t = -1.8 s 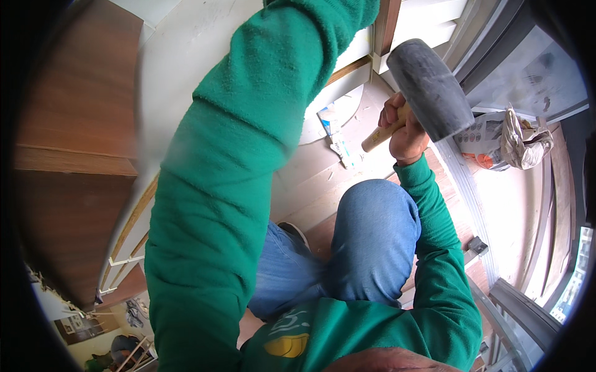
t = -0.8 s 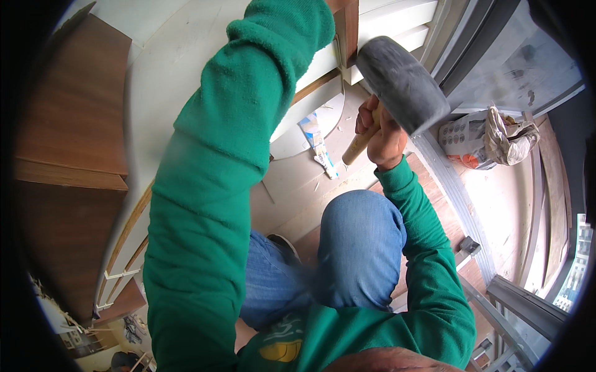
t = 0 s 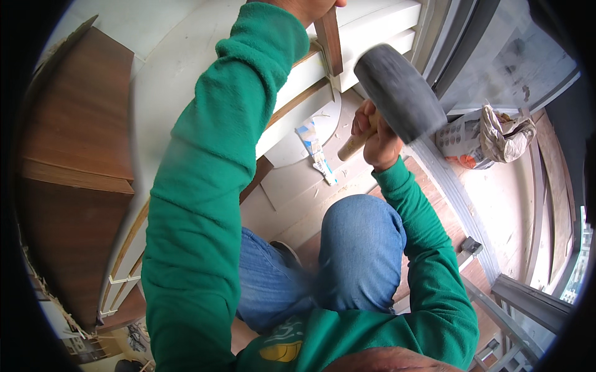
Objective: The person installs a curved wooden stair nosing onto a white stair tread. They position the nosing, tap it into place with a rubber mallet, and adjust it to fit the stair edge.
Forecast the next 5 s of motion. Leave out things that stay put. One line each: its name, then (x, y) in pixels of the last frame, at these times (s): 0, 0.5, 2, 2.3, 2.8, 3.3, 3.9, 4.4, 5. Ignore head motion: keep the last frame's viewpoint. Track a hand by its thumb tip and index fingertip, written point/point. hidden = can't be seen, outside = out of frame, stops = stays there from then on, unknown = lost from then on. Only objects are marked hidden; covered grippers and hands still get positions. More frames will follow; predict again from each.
rubber mallet with wooden handle: (396, 97) (393, 95) hidden hidden (410, 181) stops
plywood stick with brown face: (329, 39) (332, 38) (426, 119) (407, 141) outside (325, 28) (432, 179) (409, 197) (411, 197)
thin white laminate shim: hidden hidden (331, 31) (331, 31) (331, 31) hidden hidden (335, 162) (272, 29)
left hand: outside outside (469, 161)/(470, 147) (458, 214)/(491, 180) (321, 7)/outside (286, 21)/(283, 13) (351, 51)/(332, 41) (339, 167)/(336, 160) (308, 69)/(276, 20)
right hand: (381, 113)/(361, 111) (378, 112)/(360, 111) (408, 157)/(424, 135) (413, 147)/(425, 114) (366, 14)/(383, 7) outside (418, 192)/(425, 199) (401, 216)/(408, 207) (403, 213)/(410, 204)

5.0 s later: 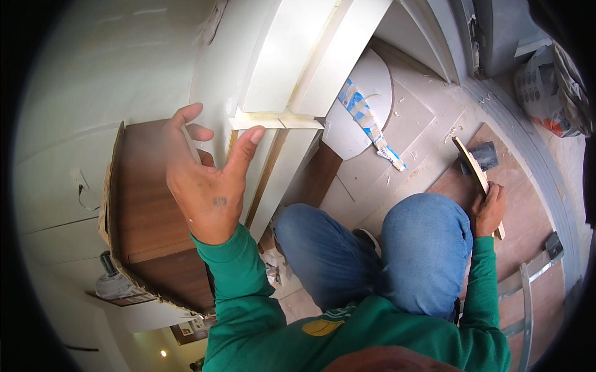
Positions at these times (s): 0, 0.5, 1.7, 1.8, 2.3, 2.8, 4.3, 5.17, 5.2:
plywood stick with brown face: (482, 183) (483, 183) hidden hidden (476, 189) (476, 189) (471, 142) (367, 143) (368, 146)
thin white laminate shim: (191, 144) hidden (206, 227) (212, 222) (270, 216) (329, 219) (369, 170) hidden hidden
left hand: (257, 132)/(200, 112) (272, 124)/(224, 101) (236, 206)/(216, 201) (245, 203)/(224, 197) (313, 207)/(293, 193) (350, 219)/(351, 207) (452, 162)/(453, 145) (373, 155)/(368, 144) (374, 157)/(368, 146)
right hand: (484, 193)/(491, 182) (484, 190)/(492, 181) (315, 174)/(277, 113) (320, 175)/(278, 116) (360, 171)/(317, 118) (364, 159)/(333, 124) (460, 154)/(452, 140) (388, 175)/(388, 170) (389, 176)/(388, 170)

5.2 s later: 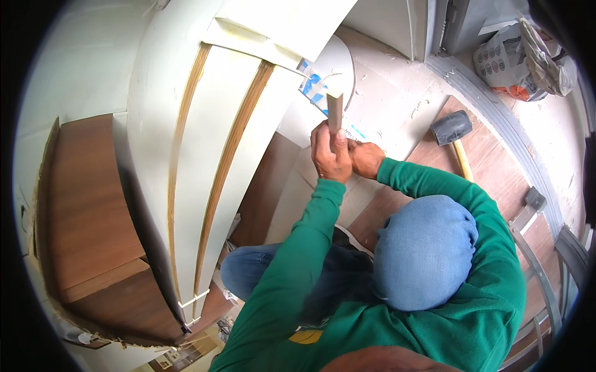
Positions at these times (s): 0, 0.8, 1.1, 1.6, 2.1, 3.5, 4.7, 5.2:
plywood stick with brown face: (335, 119) (320, 82) (328, 75) (318, 71) (318, 69) (341, 108) (310, 73) (308, 70)
thin white laminate shim: hidden (376, 58) (351, 62) (330, 65) (324, 64) (338, 69) (314, 70) (312, 68)
left hand: (343, 131)/(332, 121) (341, 93)/(330, 82) (353, 89)/(347, 79) (351, 89)/(341, 80) (347, 92)/(333, 77) (359, 111)/(347, 95) (344, 97)/(332, 78) (341, 97)/(327, 77)
right hand: (351, 158)/(350, 152) (386, 81)/(388, 72) (375, 80)/(372, 66) (353, 81)/(350, 69) (348, 85)/(341, 68) (365, 74)/(363, 66) (344, 82)/(332, 69) (337, 76)/(334, 71)

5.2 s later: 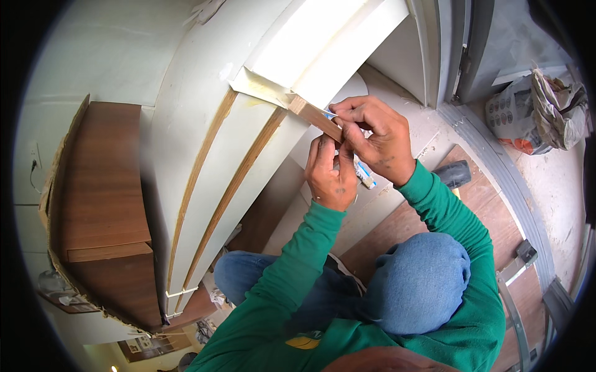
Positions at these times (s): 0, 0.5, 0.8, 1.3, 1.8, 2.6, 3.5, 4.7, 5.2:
rubber mallet with wooden handle: (453, 176) (453, 176) (453, 176) (453, 176) (453, 176) (453, 176) (455, 176) (385, 170) (436, 145)
plywood stick with brown face: (319, 119) (323, 118) (323, 117) (323, 116) (320, 114) (320, 117) (336, 123) (315, 109) (333, 121)
thin white laminate shim: (327, 113) (332, 111) (331, 111) (333, 114) (328, 112) (321, 109) (322, 103) stops
left hand: (349, 142)/(340, 122) (355, 141)/(350, 122) (355, 138)/(349, 118) (361, 138)/(350, 121) (341, 133)/(330, 112) (342, 122)/(335, 112) (344, 120)/(353, 117) (357, 133)/(343, 121) (339, 119)/(348, 109)
right hand: (347, 123)/(345, 119) (353, 121)/(350, 117) (354, 120)/(352, 116) (351, 136)/(350, 126) (352, 139)/(345, 128) (362, 140)/(349, 125) (455, 200)/(463, 197) (376, 182)/(369, 141) (422, 166)/(416, 157)

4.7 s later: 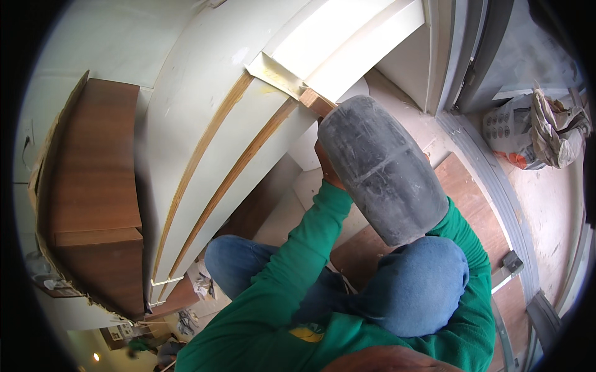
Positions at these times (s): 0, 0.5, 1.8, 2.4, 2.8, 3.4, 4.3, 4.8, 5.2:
rubber mallet with wooden handle: (383, 171) (433, 151) hidden hidden (419, 152) stops
plywood stick with brown face: (319, 104) (338, 118) (324, 112) (322, 112) (321, 110) (318, 111) (339, 100) (352, 102) (345, 99)
left hand: (358, 132)/(345, 119) (345, 116)/(353, 107) (356, 129)/(344, 103) (342, 125)/(336, 104) (353, 123)/(344, 106) (338, 125)/(331, 107) (355, 120)/(341, 102) (361, 123)/(348, 106) (351, 118)/(350, 108)
right hand: (375, 181)/(371, 141) (419, 170)/(413, 161) (353, 123)/(359, 117) (352, 127)/(351, 111) (347, 127)/(347, 117) (345, 122)/(343, 114) (353, 114)/(349, 101) (362, 116)/(360, 103) (361, 115)/(359, 104)

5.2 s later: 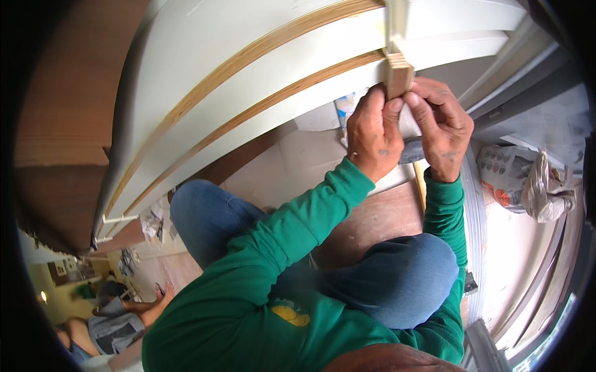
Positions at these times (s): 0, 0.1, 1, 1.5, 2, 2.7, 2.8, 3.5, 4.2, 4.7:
rubber mallet with wooden handle: (414, 153) (414, 153) (414, 153) (414, 153) (414, 153) (414, 153) (412, 151) (458, 183) (446, 147) (436, 129)
plywood stick with brown face: (399, 76) (395, 78) (378, 77) (377, 73) (399, 72) (396, 77) (385, 75) (392, 76) stops
thin white laminate shim: hidden hidden (392, 68) (392, 68) (409, 66) (405, 71) (395, 69) (406, 72) (404, 71) (405, 62)
left hand: (398, 97)/(394, 87) (394, 97)/(392, 86) (393, 105)/(380, 80) (404, 106)/(380, 78) (398, 100)/(393, 85) (405, 92)/(397, 82) (400, 91)/(394, 81) (411, 93)/(399, 89) (406, 105)/(391, 86) (418, 111)/(398, 82)
right hand: (409, 98)/(411, 88) (409, 98)/(409, 88) (406, 94)/(407, 76) (410, 104)/(401, 81) (406, 90)/(409, 75) (424, 174)/(439, 166) (414, 183)/(427, 177) (440, 188)/(437, 167) (410, 154)/(415, 134) (415, 149)/(418, 131)

